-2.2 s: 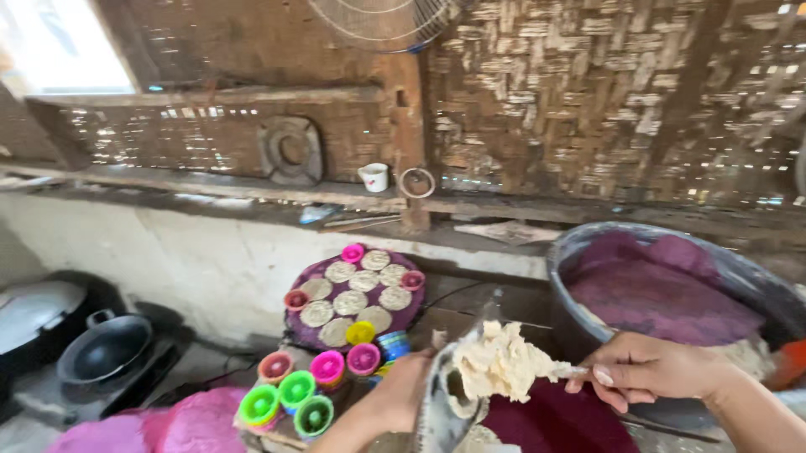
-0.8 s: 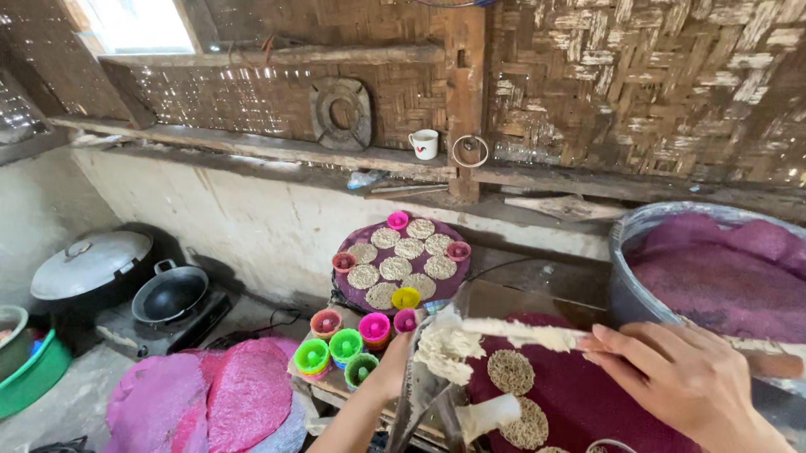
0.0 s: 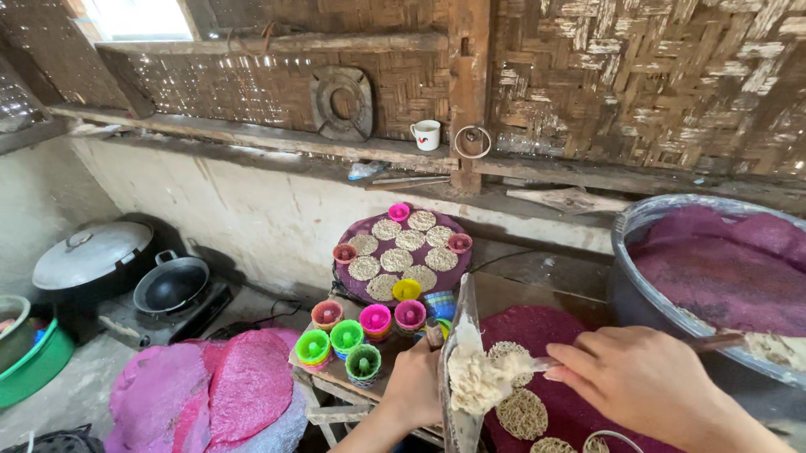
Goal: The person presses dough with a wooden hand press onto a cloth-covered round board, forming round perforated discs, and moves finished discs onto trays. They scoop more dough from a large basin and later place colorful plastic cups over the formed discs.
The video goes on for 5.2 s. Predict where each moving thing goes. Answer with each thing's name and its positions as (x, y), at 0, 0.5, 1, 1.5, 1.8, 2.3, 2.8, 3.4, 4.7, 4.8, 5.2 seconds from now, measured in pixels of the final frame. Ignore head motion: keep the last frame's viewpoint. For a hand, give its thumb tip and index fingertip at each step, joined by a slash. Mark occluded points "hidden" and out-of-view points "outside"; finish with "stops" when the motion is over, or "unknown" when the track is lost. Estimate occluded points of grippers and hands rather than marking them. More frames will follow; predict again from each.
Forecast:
wooden dough spatula: (598, 357) (571, 356) (579, 372) (577, 375) (570, 372) (567, 374) (565, 375) (524, 373) (538, 351) (534, 349) (515, 362)
wooden press half with dough chamber: (462, 377) (466, 381) (470, 384) (468, 386) (464, 387) (460, 390) (459, 391) (431, 393) (416, 389) stops
wooden press half with plunger: hidden hidden hidden hidden hidden hidden hidden (469, 434) (442, 411) (440, 413) (444, 428)
left hand: (470, 394)/(461, 353) (473, 393)/(460, 368) (475, 396)/(464, 371) (473, 398)/(465, 371) (468, 399)/(460, 371) (465, 398)/(457, 376) (462, 400)/(456, 375) (447, 405)/(449, 369) (423, 394)/(420, 366) stops
right hand: (559, 378)/(559, 351) (496, 379)/(501, 369) (490, 383)/(499, 376) (497, 379)/(501, 371) (507, 382)/(509, 370) (489, 380)/(493, 372) (491, 376)/(490, 370) (495, 395)/(495, 369) (532, 376)/(515, 343) (508, 383)/(490, 346) (452, 394)/(454, 376)

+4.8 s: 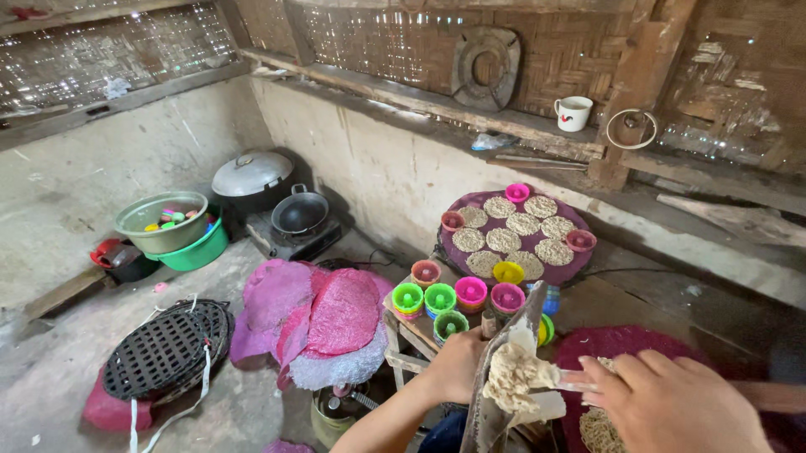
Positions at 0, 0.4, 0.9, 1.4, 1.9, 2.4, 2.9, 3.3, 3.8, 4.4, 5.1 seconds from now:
wooden dough spatula: (655, 389) (631, 394) (608, 380) (620, 388) (624, 397) (609, 387) (668, 407) (661, 415) (664, 412) (598, 385) (620, 406)
wooden press half with dough chamber: (502, 381) (504, 381) (500, 379) (497, 386) (499, 388) (495, 382) (482, 375) (476, 376) (473, 374) (489, 381) (498, 382)
wooden press half with plunger: (523, 413) (523, 429) (520, 430) (516, 432) (521, 435) (515, 430) (514, 429) (515, 427) (514, 428) (520, 432) (520, 436)
left hand: (507, 387)/(510, 362) (510, 387)/(510, 362) (501, 388)/(495, 365) (503, 394)/(503, 371) (506, 399)/(500, 377) (505, 393)/(507, 365) (501, 389)/(506, 354) (495, 393)/(502, 356) (492, 391)/(501, 356) (503, 402)/(511, 365) (510, 389)/(514, 353)
right hand: (609, 413)/(597, 366) (544, 400)/(551, 384) (540, 389)/(545, 379) (522, 388)/(521, 376) (525, 389)/(522, 379) (547, 394)/(549, 360) (610, 415)/(608, 373) (636, 428)/(633, 385) (667, 436)/(658, 393) (563, 404)/(551, 363) (582, 424)/(563, 378)

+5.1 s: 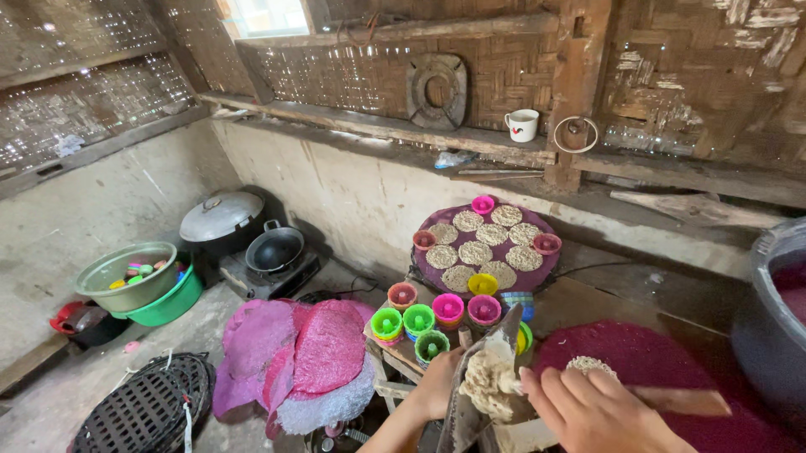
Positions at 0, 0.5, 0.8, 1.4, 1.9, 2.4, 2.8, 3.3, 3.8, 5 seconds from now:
wooden dough spatula: (598, 394) (590, 403) (608, 391) (574, 406) outside outside stops
wooden press half with dough chamber: (480, 388) (498, 363) (497, 367) (488, 370) (446, 331) (682, 355) outside outside outside outside
wooden press half with plunger: (508, 438) (534, 416) (536, 423) (522, 429) (527, 422) outside outside outside outside outside
left hand: (492, 393)/(492, 357) (511, 377)/(510, 336) (509, 375)/(505, 338) (512, 374)/(513, 351) (471, 354)/(472, 324) (739, 422)/(747, 336) outside outside (669, 321)/(766, 298) (703, 320)/(763, 349)
right hand: (562, 416)/(539, 374) (578, 390)/(585, 377) (595, 392)/(615, 389) (571, 409)/(579, 389) outside outside outside outside outside outside

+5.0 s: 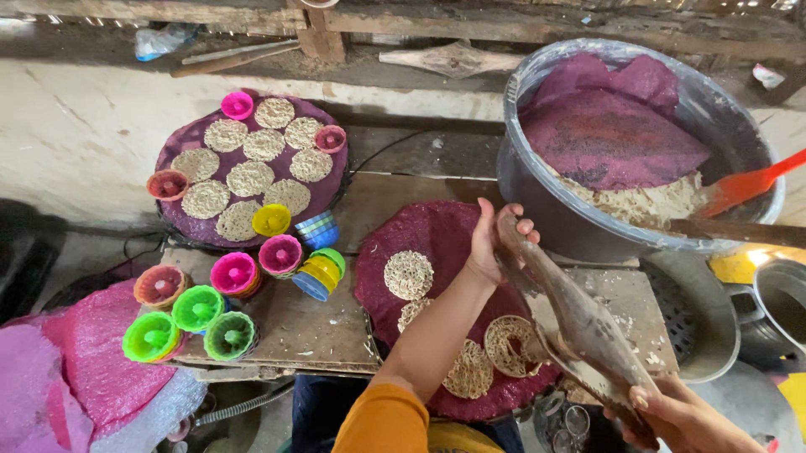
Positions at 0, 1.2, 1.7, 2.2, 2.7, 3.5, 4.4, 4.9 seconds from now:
wooden press half with dough chamber: (557, 330) (452, 310) (339, 349) (329, 353) (345, 342) (494, 282) (504, 279) (485, 268)
wooden press half with plunger: (582, 325) (457, 289) (317, 332) (301, 337) (331, 325) (524, 273) (516, 271) (487, 255)
white ring mold: (515, 345) (515, 345) (514, 348) (474, 294) stops
left hand: (478, 188)/(522, 201) (484, 298)/(475, 289) (361, 323)/(358, 297) (353, 331)/(350, 302) (369, 334)/(366, 303) (386, 158)/(435, 136) (406, 163)/(441, 154) (377, 141)/(427, 130)
right hand: (632, 381)/(622, 384) (542, 327)/(539, 311) (533, 327)/(539, 323) (492, 279)/(502, 278) (493, 286)/(507, 284) (552, 281)/(531, 320) (552, 289)/(556, 324) (529, 290)/(531, 304)

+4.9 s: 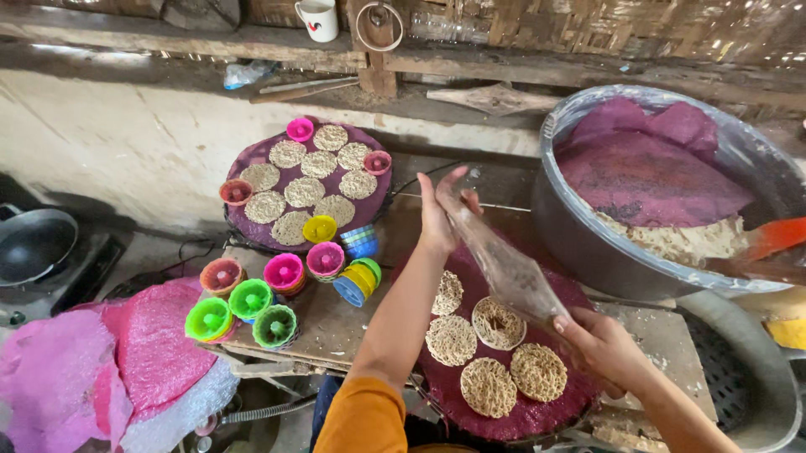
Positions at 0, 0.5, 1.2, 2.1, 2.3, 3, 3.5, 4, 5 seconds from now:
wooden dough spatula: (759, 272) (759, 272) hidden (796, 242) (760, 246) (767, 245) (702, 189) (722, 202) (729, 161)
wooden press half with dough chamber: (514, 289) (560, 283) (500, 308) (332, 209) (353, 209) (435, 241) (539, 233) (554, 227) (527, 225)
wooden press half with plunger: (516, 277) (589, 288) (750, 285) (463, 266) (481, 277) (554, 300) (586, 302) (576, 292) (559, 282)
left hand: (421, 164)/(467, 157) (549, 287)/(538, 287) (514, 325)/(525, 250) (386, 223)/(389, 213) (414, 228)/(418, 217) (459, 250)/(471, 240) (566, 252)/(564, 230) (567, 243)/(554, 199) (548, 219)/(530, 186)
right hand: (557, 317)/(559, 332) (576, 264)/(612, 219) outside (776, 248)/(795, 238) (723, 248)/(760, 248) (761, 246)/(763, 245) (722, 213)/(710, 208) (749, 218)/(749, 192) (689, 183)/(742, 183)

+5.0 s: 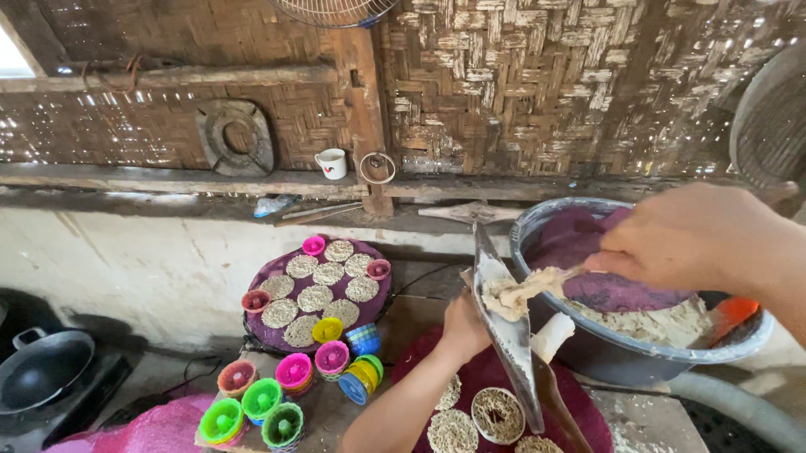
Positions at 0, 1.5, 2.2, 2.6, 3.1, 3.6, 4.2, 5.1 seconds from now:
wooden dough spatula: (630, 252) (572, 335) (683, 302) (718, 338) stops
wooden press half with dough chamber: (504, 315) (461, 294) (421, 285) (410, 287) (464, 359) (474, 353) (511, 388) (508, 386)
wooden press half with plunger: (539, 365) (516, 357) (497, 351) (520, 355) (550, 311) (491, 331) (544, 372) (524, 378)
left hand: (519, 307)/(502, 282) (475, 287)/(481, 279) (471, 295)/(464, 267) (451, 305)/(445, 282) (477, 378)/(482, 345) (492, 371)/(489, 342) (417, 265)/(457, 255) (416, 273)/(444, 263)
right hand: (591, 268)/(633, 267) (574, 340)/(584, 323) (680, 345)/(646, 323) (605, 356)/(533, 363) (550, 385)/(566, 314) (505, 406)/(507, 329) (578, 390)/(534, 409) (547, 405)/(556, 429)

